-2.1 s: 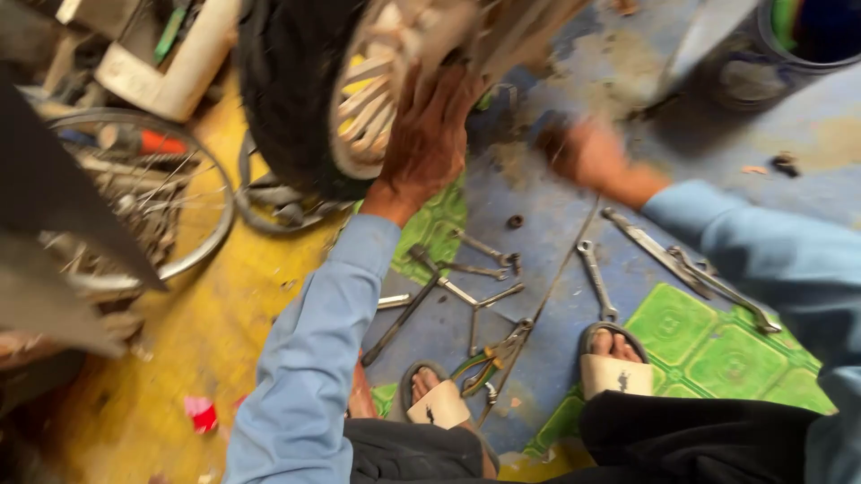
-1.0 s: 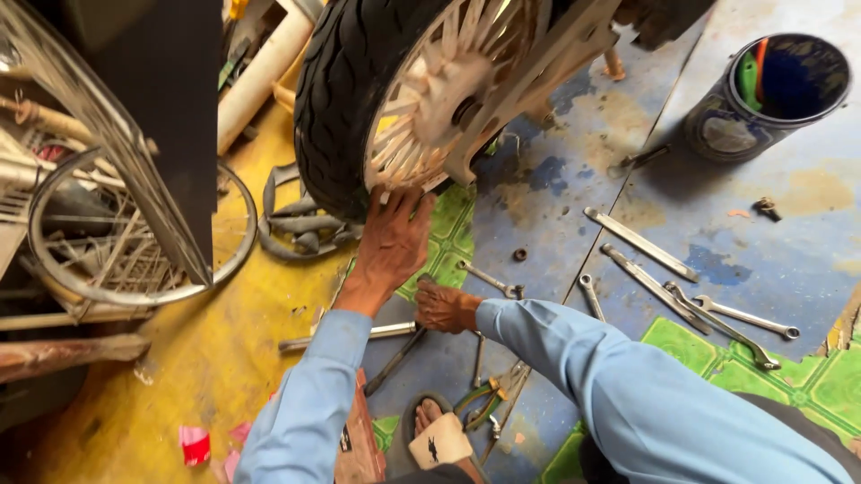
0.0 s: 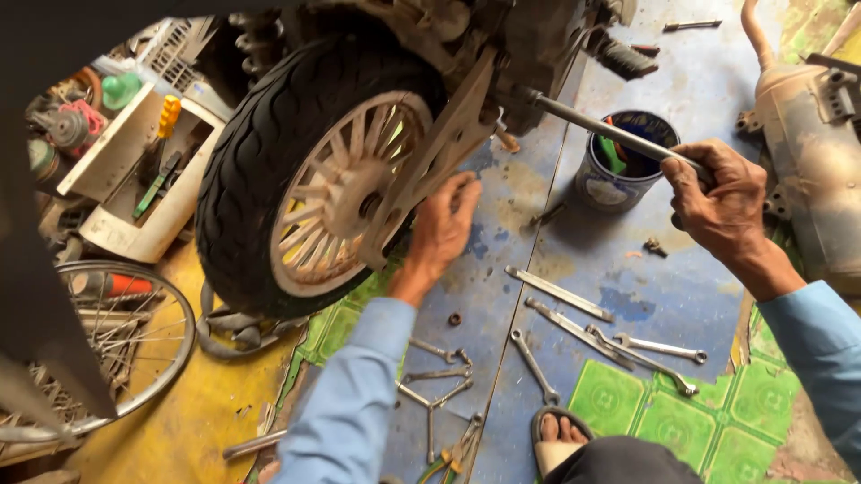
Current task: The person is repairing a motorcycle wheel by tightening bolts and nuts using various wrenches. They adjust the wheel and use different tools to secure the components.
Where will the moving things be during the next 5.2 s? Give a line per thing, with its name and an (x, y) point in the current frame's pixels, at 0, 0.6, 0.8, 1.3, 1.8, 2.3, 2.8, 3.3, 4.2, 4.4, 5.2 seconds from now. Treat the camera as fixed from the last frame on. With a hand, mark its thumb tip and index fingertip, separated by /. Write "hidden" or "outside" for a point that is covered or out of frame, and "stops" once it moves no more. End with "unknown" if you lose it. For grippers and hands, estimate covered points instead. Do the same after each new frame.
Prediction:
L-shaped socket wrench: (612, 133) (603, 107) (603, 106) (611, 117) (624, 125) (625, 115) (625, 122) (639, 130) (620, 186) (572, 238) (488, 363)
offset ring spanner: (643, 360) (643, 360) (643, 360) (643, 360) (643, 360) (643, 360) (643, 360) (643, 360) (643, 360) (643, 360) (613, 326)
left hand: (475, 185)/(470, 174) (545, 119)/(552, 126) (560, 110)/(573, 119) (574, 97)/(590, 107) (576, 84)/(584, 99) (578, 80)/(583, 93) (565, 89)/(574, 101) (564, 77)/(572, 94) (580, 156)/(589, 170) (531, 204)/(541, 218) (488, 319)/(475, 335)
right hand: (665, 161)/(668, 160) (645, 131)/(656, 128) (658, 128)/(657, 133) (674, 184)/(680, 138) (754, 102)/(709, 119) (674, 155)/(674, 153) (701, 169)/(686, 140) (767, 108)/(713, 141) (728, 198)/(702, 207) (657, 261)/(633, 272) (613, 332)/(618, 331)

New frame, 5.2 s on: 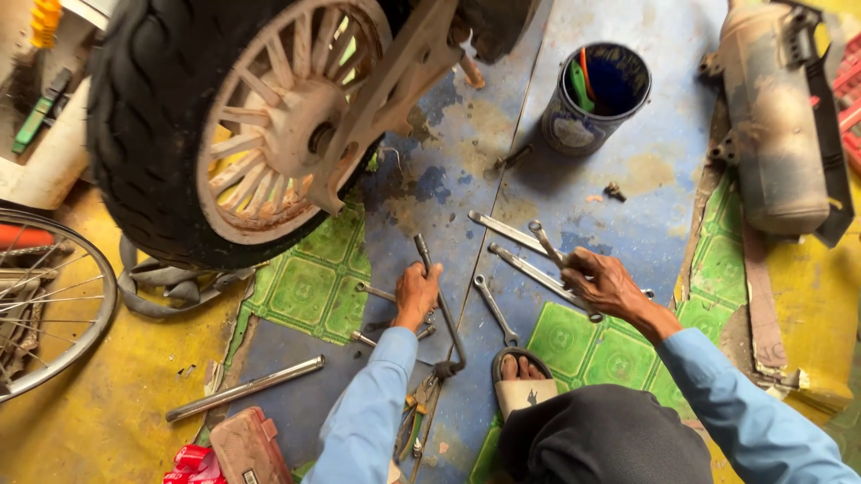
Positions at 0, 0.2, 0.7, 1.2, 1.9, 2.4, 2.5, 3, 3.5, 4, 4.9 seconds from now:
offset ring spanner: (564, 268) (539, 250) (492, 31) (480, 34) (457, 41) (469, 60) (470, 66) (481, 28) (500, 10) (486, 17) (490, 29)
left hand: (443, 265)/(430, 280) (450, 276)/(438, 279) (273, 120)/(230, 87) (226, 89)/(88, 26) (230, 110)/(111, 37) (225, 106)/(110, 35) (224, 104)/(107, 34) (225, 106)/(110, 39) (215, 107)/(88, 40) (215, 101)/(91, 36) (228, 100)/(101, 28)
right hand: (565, 273)/(569, 272) (540, 248)/(540, 250) (493, 22)/(488, 17) (481, 24)/(477, 6) (463, 26)/(447, 21) (477, 15)/(462, 31) (479, 19)/(463, 35) (472, 23)/(459, 30) (481, 4)/(471, 0) (467, 5)/(454, 10) (486, 5)/(471, 18)

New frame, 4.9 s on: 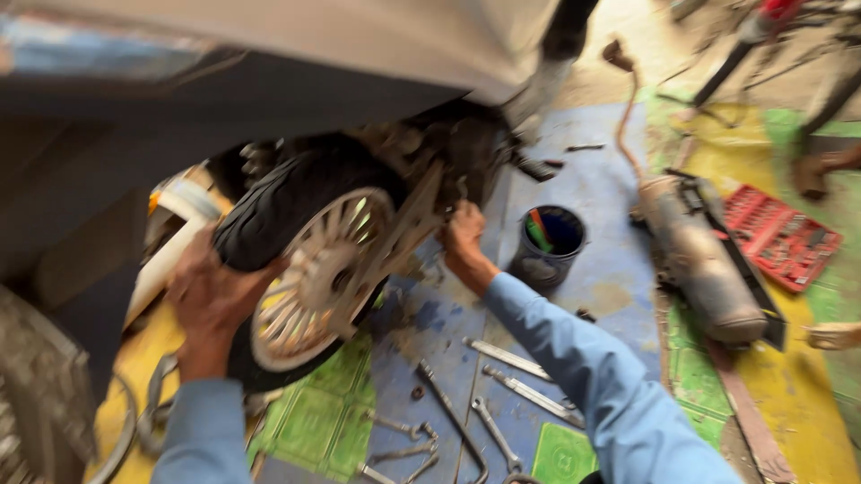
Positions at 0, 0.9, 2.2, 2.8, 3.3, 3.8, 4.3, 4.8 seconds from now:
offset ring spanner: (461, 208) (435, 217) (447, 216) (445, 214) (433, 254) (451, 223) (444, 207) (456, 227)
right hand: (460, 192)/(451, 200) (449, 184)/(440, 187) (452, 186)/(439, 193) (453, 180)/(459, 186) (446, 208)/(437, 233) (460, 188)/(446, 200) (455, 176)/(447, 179) (468, 188)/(456, 204)

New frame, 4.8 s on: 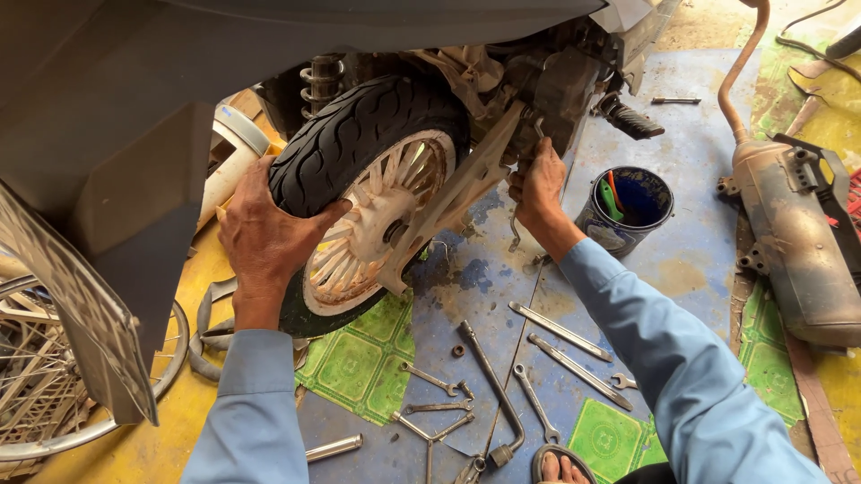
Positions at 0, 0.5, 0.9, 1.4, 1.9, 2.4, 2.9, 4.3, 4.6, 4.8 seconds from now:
offset ring spanner: (527, 181) (523, 154) (517, 153) (506, 201) (525, 334) hidden hidden (533, 335) stops
left hand: (348, 206)/(283, 163) (348, 204)/(282, 163) (348, 207)/(281, 167) (342, 206)/(266, 162) (376, 265)/(377, 272) (386, 262)/(402, 273) (380, 259)/(395, 274) (370, 160)/(299, 122) stops
right hand: (549, 138)/(532, 155) (533, 126)/(512, 140) (533, 121)/(531, 120) (516, 148)/(500, 176) (503, 315)/(512, 324) (479, 227)/(467, 213) (439, 197)/(439, 192) (528, 122)/(529, 115) (530, 151)/(535, 152) (507, 281)/(518, 271)

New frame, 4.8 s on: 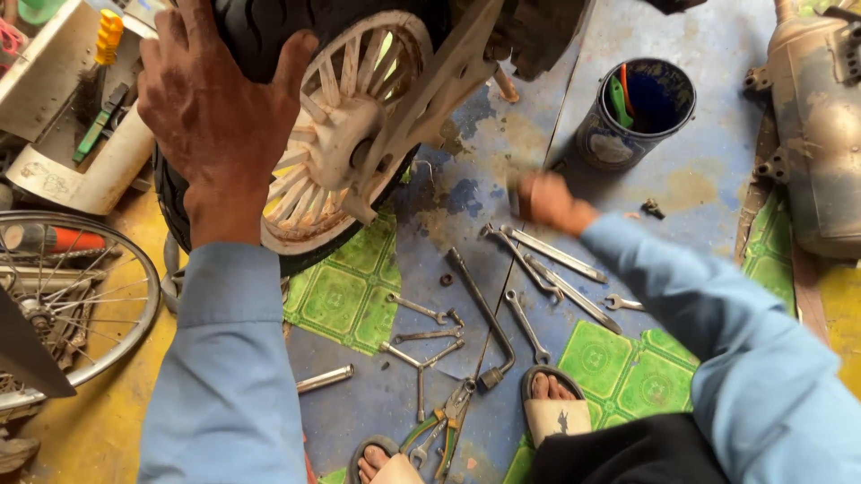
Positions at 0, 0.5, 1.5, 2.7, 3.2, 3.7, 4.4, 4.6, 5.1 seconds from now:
offset ring spanner: (523, 262) (524, 241) (525, 47) (534, 7) (537, 51) (523, 69) (506, 63) (489, 60) (519, 78)
right hand: (497, 201)/(510, 190) (492, 211)/(497, 205) (515, 37)/(522, 59) outside (539, 11)/(546, 3) (541, 29)/(517, 56) (529, 23)/(497, 43) (525, 11)/(505, 12) (530, 12)/(534, 36)

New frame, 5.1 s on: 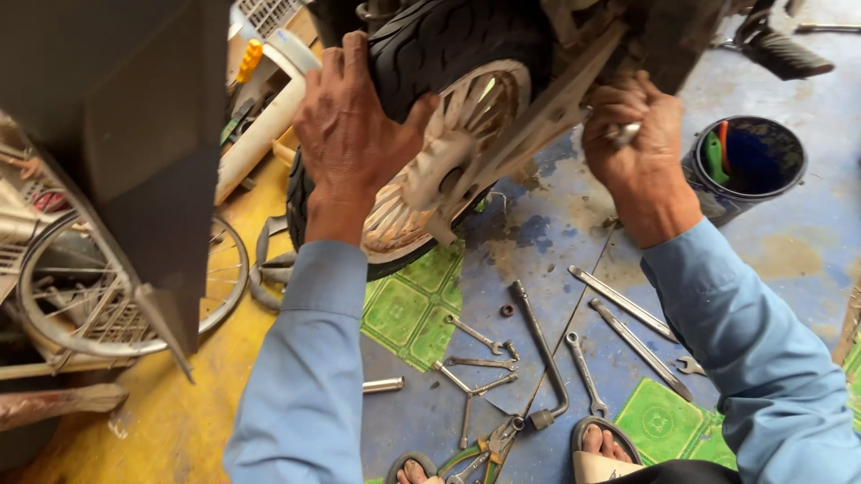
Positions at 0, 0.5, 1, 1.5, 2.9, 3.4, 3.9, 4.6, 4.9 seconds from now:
offset ring spanner: (624, 129) (524, 125) (523, 135) (516, 162) (621, 101) (620, 99) (600, 113) (628, 105) (628, 99)
left hand: (428, 96)/(355, 39) (328, 97)/(316, 101) (323, 136)/(323, 136) (329, 126)/(326, 140) (400, 135)/(329, 84) (428, 118)/(352, 55) stops
right hand: (637, 67)/(640, 90) (549, 146)/(544, 151) (470, 163)/(478, 149) (518, 183)/(518, 185) (621, 100)/(601, 108) (616, 93)/(602, 103) (617, 90)/(588, 97) (632, 89)/(610, 102) (635, 82)/(615, 94)

